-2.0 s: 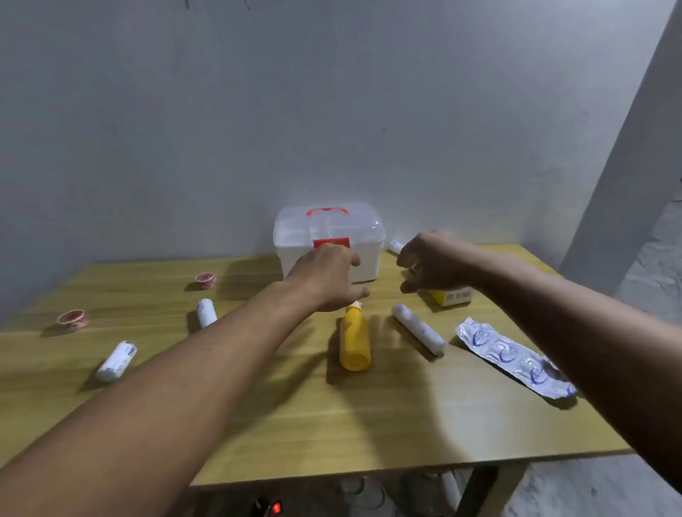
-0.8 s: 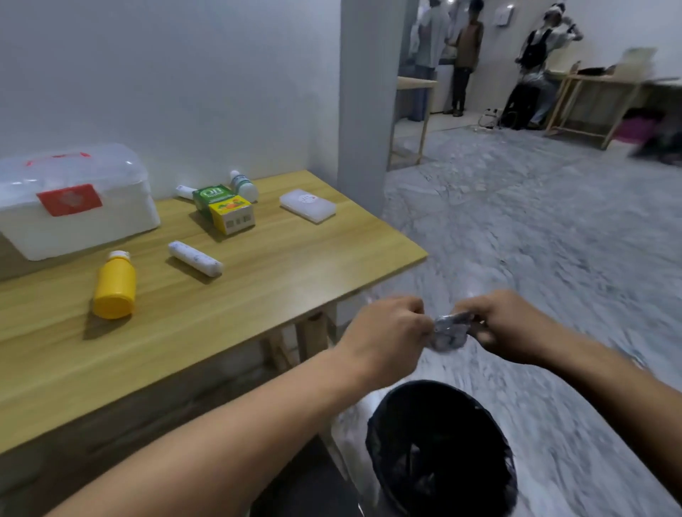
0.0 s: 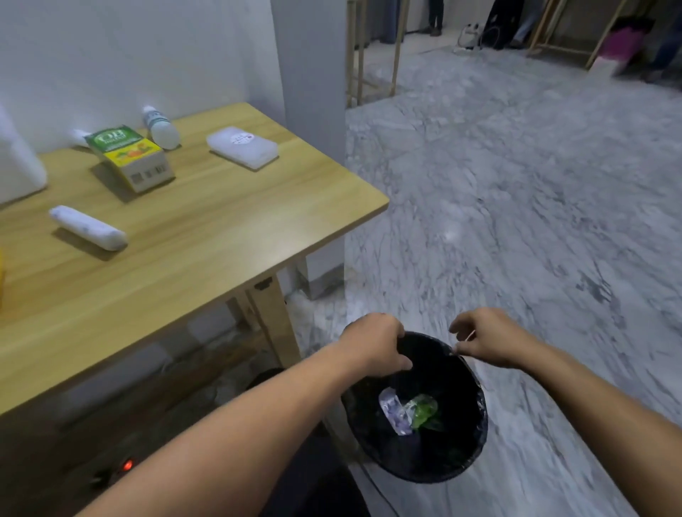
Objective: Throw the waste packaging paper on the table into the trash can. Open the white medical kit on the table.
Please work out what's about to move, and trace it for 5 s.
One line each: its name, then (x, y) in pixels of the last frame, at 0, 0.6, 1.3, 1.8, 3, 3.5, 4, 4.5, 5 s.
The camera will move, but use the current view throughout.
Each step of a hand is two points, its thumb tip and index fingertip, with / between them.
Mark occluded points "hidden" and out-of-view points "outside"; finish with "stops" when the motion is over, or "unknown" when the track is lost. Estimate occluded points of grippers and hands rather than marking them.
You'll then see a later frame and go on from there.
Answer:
white medical kit with red latch: (15, 160) (15, 160) (15, 160) outside outside outside outside outside outside
green and yellow medicine box: (130, 158) (130, 158) (130, 158) (130, 158) (130, 158) (130, 158) (130, 158) (120, 154) (15, 71)
left hand: (411, 362)/(397, 339) (249, 208)/(224, 195) outside outside outside outside outside outside outside
right hand: (451, 350)/(451, 335) (281, 191)/(282, 157) outside outside outside outside outside (96, 171)/(113, 134) (6, 73)/(22, 46)

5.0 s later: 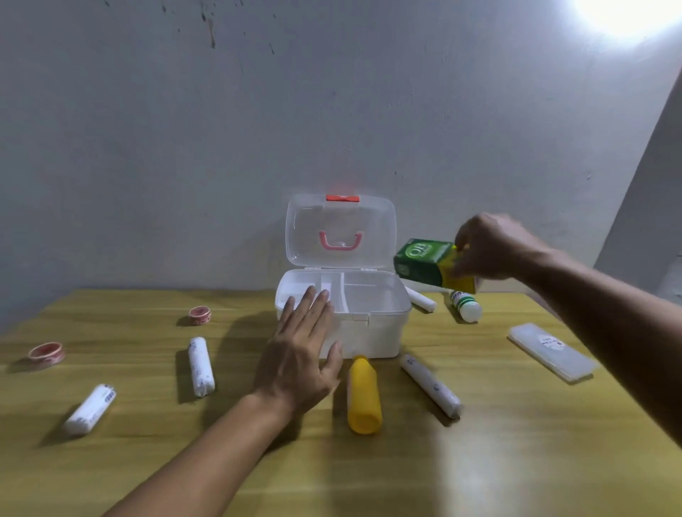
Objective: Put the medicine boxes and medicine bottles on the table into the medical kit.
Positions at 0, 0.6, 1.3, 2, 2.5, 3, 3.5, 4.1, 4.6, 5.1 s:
green and yellow medicine box: (434, 264) (350, 298) hidden hidden hidden hidden hidden hidden hidden hidden
flat translucent plastic case: (551, 352) (551, 352) (551, 352) (484, 296) (364, 294) (354, 294) hidden hidden hidden hidden
yellow bottle with white cap: (363, 395) (363, 395) (363, 395) (363, 395) (363, 395) (363, 395) (363, 395) (362, 397) (387, 407) (373, 274)
left hand: (338, 343)/(330, 306) (335, 340)/(326, 312) (413, 318)/(398, 285) (410, 311)/(396, 284) (327, 291)/(295, 271) (325, 294)/(294, 285) (324, 293)/(297, 278) (308, 318)/(327, 296) (301, 334)/(320, 286) (297, 333)/(321, 290)
right hand: (450, 274)/(459, 259) (364, 316)/(359, 299) (478, 306)/(480, 300) (499, 320)/(496, 291) (382, 294)/(379, 285) (352, 302)/(361, 276) (356, 303)/(370, 286) (347, 377)/(372, 382) (364, 389)/(380, 371) (363, 273)/(377, 248)

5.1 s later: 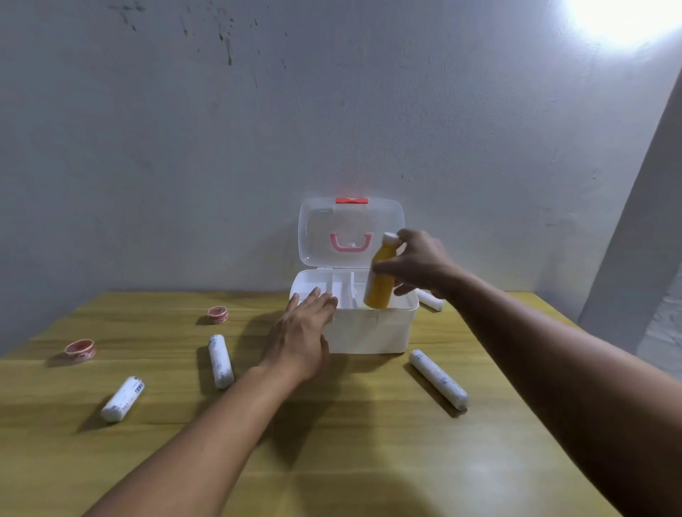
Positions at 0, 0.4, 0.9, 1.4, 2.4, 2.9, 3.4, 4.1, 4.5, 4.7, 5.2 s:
yellow bottle with white cap: (382, 273) (365, 294) stops
white bottle with green label: (470, 298) (470, 298) (470, 298) (477, 316) (394, 287) (396, 290) (396, 290) (396, 290) (396, 290) hidden hidden
long white bandage roll: (439, 379) (439, 379) (439, 379) (439, 379) (439, 379) (439, 379) (439, 379) (442, 385) (434, 311) (403, 268) hidden
long white bandage roll: (430, 301) (430, 301) (430, 301) (430, 301) (430, 301) (430, 301) (430, 307) (461, 381) (449, 312) (420, 264) hidden
left hand: (310, 329)/(332, 289) (324, 333)/(333, 292) (407, 350)/(413, 310) (419, 340)/(425, 298) (348, 305)/(330, 281) (346, 286)/(338, 272) (352, 285)/(345, 281) (360, 329)/(353, 302) (356, 329)/(353, 296) (352, 333)/(354, 303) (350, 334)/(354, 293)
right hand: (371, 272)/(385, 249) (361, 307)/(367, 295) (464, 286)/(461, 276) (469, 321)/(483, 311) (386, 301)/(386, 270) (421, 269)/(408, 256) (444, 312)/(443, 312) (410, 370)/(416, 345) (421, 284)/(429, 270) (405, 242)/(422, 226) (383, 292)/(392, 291)

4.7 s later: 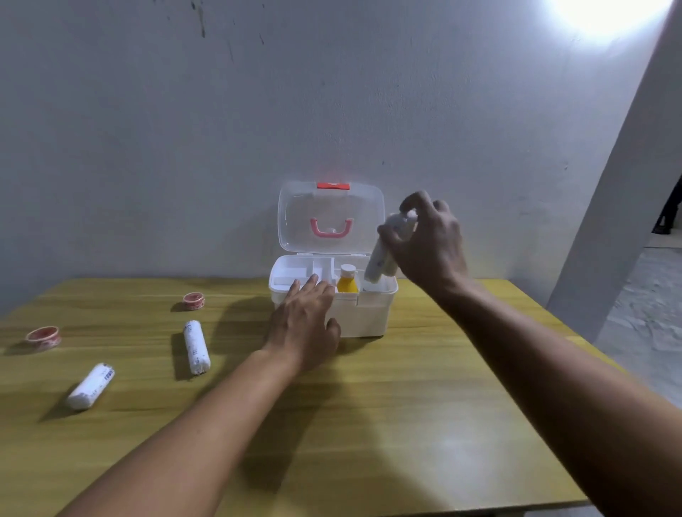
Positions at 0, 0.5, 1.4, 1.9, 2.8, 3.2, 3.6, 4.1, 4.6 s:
long white bandage roll: (196, 346) (196, 346) (203, 337) (164, 353) (322, 268) (322, 275) stops
short white bandage roll: (91, 386) (91, 386) (91, 386) (178, 345) (306, 285) (302, 285) stops
red and white tape roll: (193, 301) (193, 301) (193, 301) (193, 301) (193, 301) (193, 301) (193, 301) (200, 299) (178, 308)
left hand: (331, 317)/(333, 287) (328, 318)/(333, 277) (199, 339)/(190, 346) (136, 365)/(123, 370) (317, 258)/(300, 261) (295, 260)/(300, 273) (252, 274)/(254, 283) (201, 302)/(197, 295) (186, 310)/(179, 307)
right hand: (384, 226)/(400, 210) (362, 276)/(371, 276) (340, 298)/(357, 257) (339, 299)/(358, 259) (337, 299)/(357, 255) (337, 301)/(358, 257) (322, 292)/(322, 292) (338, 291)/(353, 269) (339, 293)/(360, 266)

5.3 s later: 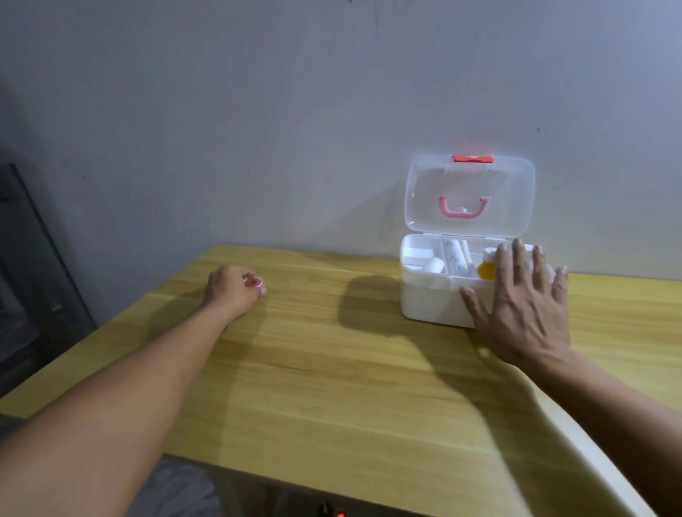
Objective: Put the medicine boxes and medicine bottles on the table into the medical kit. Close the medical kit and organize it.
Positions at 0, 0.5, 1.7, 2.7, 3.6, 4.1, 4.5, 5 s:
red and white tape roll: (257, 285) (426, 233) hidden hidden hidden hidden hidden hidden
red and white tape roll: (248, 282) (420, 230) hidden (434, 250) hidden hidden hidden hidden
left hand: (266, 290)/(260, 285) (438, 244)/(432, 234) (440, 251)/(434, 238) (458, 250)/(419, 214) (474, 252)/(447, 226) (464, 296)/(443, 227) (441, 295)/(443, 227) (441, 277)/(442, 216)
right hand: (467, 287)/(507, 248) (479, 295)/(507, 248) (477, 296)/(503, 249) (476, 173)/(484, 149) (500, 264)/(506, 228) (486, 299)/(505, 231) (504, 299)/(506, 229) (497, 279)/(498, 218)

